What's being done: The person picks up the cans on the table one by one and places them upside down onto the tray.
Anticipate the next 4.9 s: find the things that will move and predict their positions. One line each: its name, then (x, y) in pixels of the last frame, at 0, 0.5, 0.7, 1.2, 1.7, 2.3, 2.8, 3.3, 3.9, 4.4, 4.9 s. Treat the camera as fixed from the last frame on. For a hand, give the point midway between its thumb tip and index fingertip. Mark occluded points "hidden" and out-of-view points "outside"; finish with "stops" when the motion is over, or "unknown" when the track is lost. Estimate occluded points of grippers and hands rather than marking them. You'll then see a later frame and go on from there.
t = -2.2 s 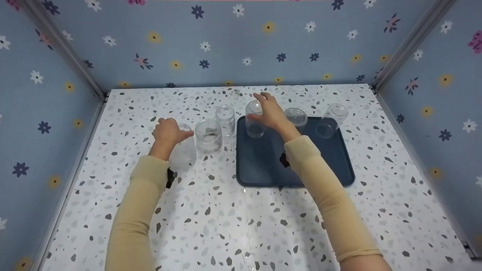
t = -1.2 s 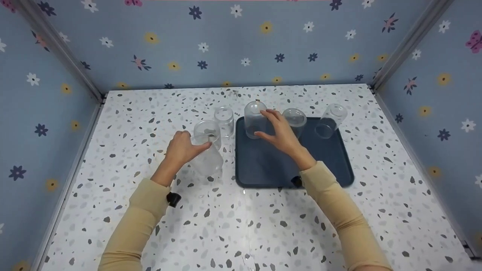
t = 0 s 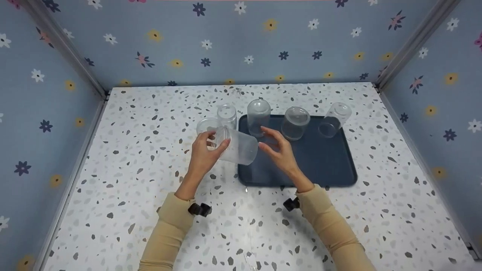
large clear plastic jar: (236, 146) (243, 147) (245, 148) (251, 151) (256, 151) (265, 147) (274, 153) (287, 157) (304, 160) (317, 159) (325, 157)
left hand: (217, 133) (221, 135) (222, 138) (227, 143) (231, 142) (224, 134) (215, 124) (214, 119) stops
right hand: (256, 133) (258, 135) (260, 136) (262, 142) (266, 142) (276, 137) (280, 143) (287, 146) (300, 149) (312, 148) (321, 143)

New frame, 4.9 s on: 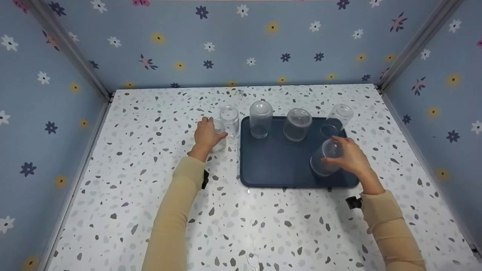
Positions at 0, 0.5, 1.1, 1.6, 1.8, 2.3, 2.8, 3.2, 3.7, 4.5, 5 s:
large clear plastic jar: (328, 158) (336, 156) (340, 155) stops
short wide clear plastic jar: (212, 135) (212, 135) (212, 135) (212, 135) (213, 135) (215, 138) (221, 140) (226, 142) (235, 145) (249, 146) (255, 145)
left hand: (214, 122) (214, 123) (214, 123) (215, 124) (215, 125) (217, 128) (218, 129) (220, 129) (225, 130) (233, 131) (236, 131)
right hand: (323, 145) (333, 143) (337, 142) (336, 141) (336, 140) (330, 137) (319, 134) (307, 132) (296, 129) (275, 140) (269, 140)

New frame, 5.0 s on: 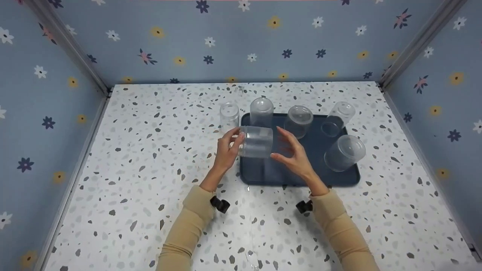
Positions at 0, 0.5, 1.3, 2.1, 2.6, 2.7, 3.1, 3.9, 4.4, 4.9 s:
short wide clear plastic jar: (255, 142) (258, 144) (260, 143) (272, 148) (282, 152) (284, 152) (290, 154) (298, 156) stops
left hand: (237, 128) (239, 131) (241, 131) (237, 125) (234, 116) (233, 114) (230, 110) (228, 108) stops
right hand: (269, 138) (265, 138) (266, 137) (266, 140) (273, 142) (275, 144) (279, 146) (288, 149) stops

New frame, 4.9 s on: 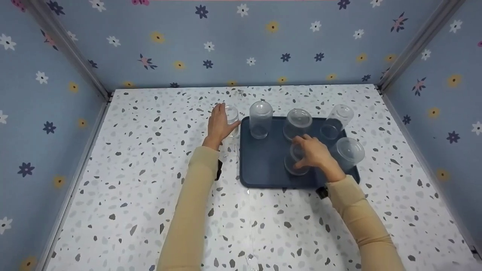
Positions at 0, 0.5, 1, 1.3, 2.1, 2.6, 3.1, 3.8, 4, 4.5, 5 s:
slim clear plastic jar: (230, 121) (230, 121) (230, 121) (229, 123) (230, 127) (231, 129) (236, 131) (244, 134) (247, 135) (251, 140) (256, 143)
left hand: (226, 109) (226, 107) (226, 108) (226, 109) (226, 113) (225, 114) (228, 116) (229, 121) (228, 123) (229, 130) (233, 133)
right hand: (288, 151) (289, 151) (288, 152) (288, 152) (288, 151) (286, 145) (279, 136) (271, 133) (269, 134) stops

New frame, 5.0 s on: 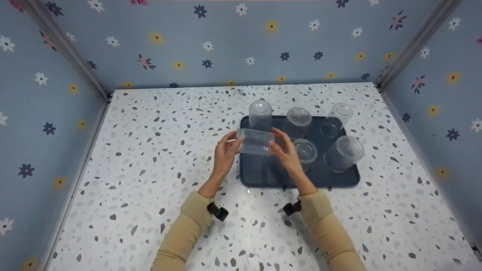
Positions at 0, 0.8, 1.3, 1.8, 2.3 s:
slim clear plastic jar: (255, 142) (255, 142) (259, 147) (262, 150) (261, 152)
left hand: (233, 133) (225, 130) (219, 134) (216, 134) (213, 130)
right hand: (266, 133) (266, 133) (259, 138) (255, 140) (249, 143)

